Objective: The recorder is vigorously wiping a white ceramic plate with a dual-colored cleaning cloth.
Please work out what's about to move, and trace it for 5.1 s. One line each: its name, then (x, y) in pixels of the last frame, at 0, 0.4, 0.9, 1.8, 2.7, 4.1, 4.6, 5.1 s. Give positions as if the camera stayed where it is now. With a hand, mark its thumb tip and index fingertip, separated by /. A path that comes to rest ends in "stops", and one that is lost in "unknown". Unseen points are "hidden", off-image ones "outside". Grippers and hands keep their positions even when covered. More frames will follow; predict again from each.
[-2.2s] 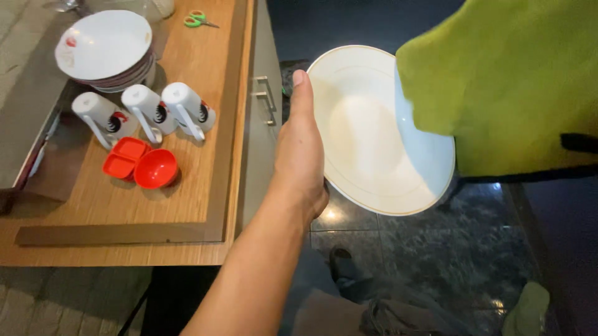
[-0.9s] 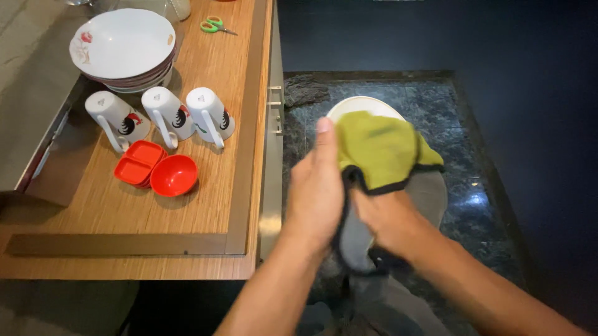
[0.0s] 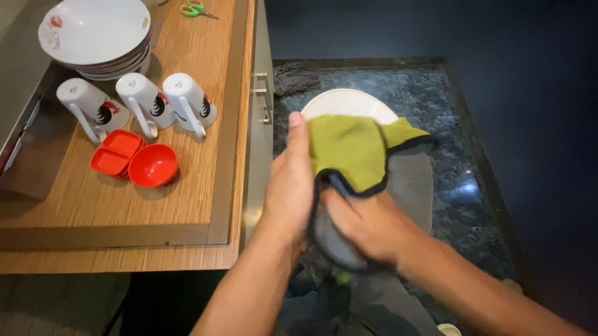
white ceramic plate: (360, 168) (358, 168) (347, 165) (350, 175) (367, 188) (349, 200) (337, 187) (364, 192)
green and gray cleaning cloth: (366, 173) (366, 165) (359, 175) (355, 166) (373, 148) (341, 172) (334, 193) (365, 153)
left hand: (293, 116)/(332, 133) (295, 114)/(333, 127) (283, 113)/(334, 125) (288, 119)/(333, 133) (306, 122)/(345, 136) (301, 120)/(338, 144) (281, 123)/(330, 136) (302, 132)/(338, 150)
right hand: (327, 190)/(318, 171) (339, 187)/(334, 165) (329, 197)/(320, 169) (331, 170)/(327, 135) (351, 176)/(340, 146) (323, 189)/(315, 155) (309, 227)/(301, 194) (343, 170)/(338, 141)

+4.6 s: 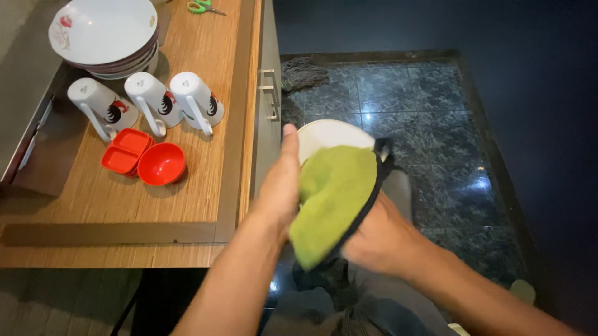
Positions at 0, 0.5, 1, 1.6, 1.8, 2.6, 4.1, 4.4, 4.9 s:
white ceramic plate: (344, 191) (372, 197) (358, 195) (328, 181) (349, 188) (335, 183) (332, 177) (319, 169) (328, 121)
green and gray cleaning cloth: (341, 198) (373, 156) (356, 174) (333, 196) (364, 180) (346, 190) (339, 168) (335, 168) (339, 120)
left hand: (289, 127)/(338, 140) (310, 137)/(345, 154) (294, 142)/(337, 153) (275, 131)/(320, 140) (295, 135)/(328, 145) (275, 133)/(319, 143) (277, 128)/(311, 138) (265, 118)/(305, 126) (277, 69)/(318, 78)
right hand: (316, 232)/(308, 198) (351, 173)/(345, 144) (323, 204)/(317, 171) (311, 236)/(299, 195) (341, 213)/(333, 176) (322, 229)/(310, 193) (319, 206)/(311, 174) (314, 200)/(306, 169) (313, 143)/(310, 121)

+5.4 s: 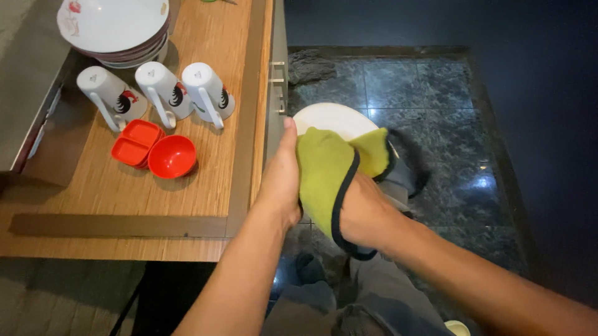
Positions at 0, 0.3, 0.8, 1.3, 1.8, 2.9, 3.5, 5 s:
white ceramic plate: (346, 170) (355, 191) (344, 189) (345, 181) (335, 176) (343, 184) (363, 191) (315, 209)
green and gray cleaning cloth: (344, 177) (364, 166) (350, 182) (354, 191) (346, 180) (352, 177) (353, 168) (369, 186)
left hand: (286, 121)/(323, 132) (295, 142)/(331, 149) (290, 135)/(333, 143) (297, 122)/(330, 138) (281, 122)/(320, 129) (295, 131)/(330, 143) (300, 136)/(338, 145) (286, 133)/(310, 159)
right hand: (313, 200)/(305, 172) (332, 184)/(329, 157) (331, 219)/(318, 193) (330, 216)/(324, 175) (311, 209)/(304, 175) (333, 206)/(326, 175) (313, 184)/(308, 149) (352, 161)/(343, 161)

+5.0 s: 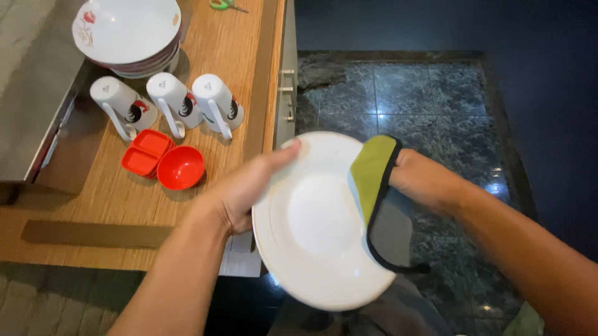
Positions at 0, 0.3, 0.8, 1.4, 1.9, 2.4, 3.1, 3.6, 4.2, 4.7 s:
white ceramic plate: (327, 219) (329, 222) (344, 191) (330, 178) (361, 210) (337, 185) (339, 193) (353, 204) (359, 212) (341, 176)
green and gray cleaning cloth: (381, 196) (378, 196) (392, 188) (382, 199) (404, 197) (391, 189) (392, 189) (398, 183) (395, 183) (392, 180)
left hand: (299, 143)/(323, 169) (303, 146)/(325, 168) (295, 146)/(324, 153) (273, 142)/(308, 142) (305, 138)/(345, 163) (281, 163)/(312, 164) (282, 150)/(311, 157) (303, 142)/(334, 162) (314, 155)/(336, 175) (291, 143)/(311, 143)
right hand: (364, 172)/(355, 171) (357, 169)/(347, 169) (377, 169)/(368, 179) (374, 178)/(365, 182) (386, 166)/(380, 162) (383, 165)/(374, 160) (370, 171)/(368, 167) (370, 161)/(368, 160) (365, 172)/(370, 167) (370, 162)/(372, 155)

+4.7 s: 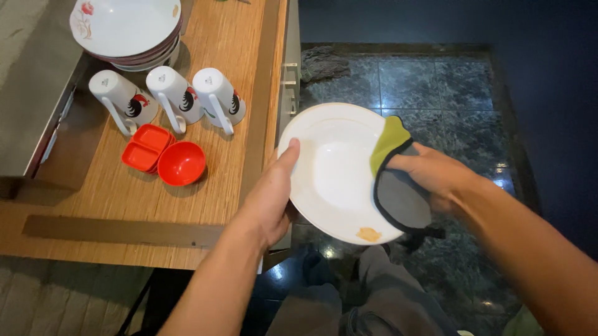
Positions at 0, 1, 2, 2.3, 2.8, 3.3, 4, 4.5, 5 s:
white ceramic plate: (346, 174) (357, 192) (345, 189) (362, 208) (334, 164) (366, 183) (363, 187) (371, 188) (376, 197)
green and gray cleaning cloth: (398, 177) (406, 174) (393, 196) (406, 182) (458, 120) (378, 188) (382, 184) (378, 174) (373, 176)
left hand: (294, 139)/(315, 139) (308, 147)/(333, 156) (292, 151)/(320, 153) (320, 151)/(344, 166) (287, 128)/(315, 135) (323, 146)/(352, 152) (319, 146)/(348, 153) (316, 141)/(346, 151) (323, 147)/(348, 153)
right hand: (376, 159)/(378, 151) (384, 164)/(378, 153) (379, 180)/(369, 182) (391, 156)/(390, 169) (403, 126)/(387, 129) (356, 211)/(346, 191) (366, 192)/(357, 177) (357, 182)/(356, 167) (351, 186)/(347, 168)

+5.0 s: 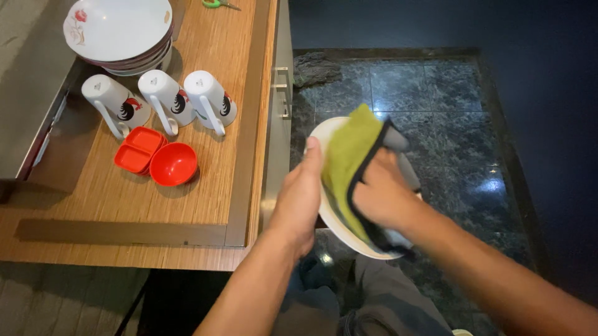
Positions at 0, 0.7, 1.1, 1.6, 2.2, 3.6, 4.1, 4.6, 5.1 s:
white ceramic plate: (363, 189) (355, 217) (331, 198) (328, 163) (408, 198) (372, 167) (349, 156) (366, 168) (347, 183)
green and gray cleaning cloth: (361, 170) (399, 181) (407, 189) (408, 180) (375, 247) (410, 149) (388, 167) (414, 167) (378, 164)
left hand: (310, 142)/(336, 148) (332, 164)/(344, 178) (300, 142)/(313, 154) (304, 126)/(310, 127) (376, 223)/(440, 149) (379, 129)/(383, 165) (354, 120)/(365, 149) (371, 131)/(379, 163) (326, 126)/(356, 146)
right hand: (339, 180)/(335, 163) (389, 145)/(375, 155) (398, 161)/(378, 178) (404, 135)/(368, 155) (410, 142)/(382, 161) (390, 119)/(371, 125) (390, 130)/(367, 129) (395, 137)/(374, 133) (385, 137)/(371, 128)

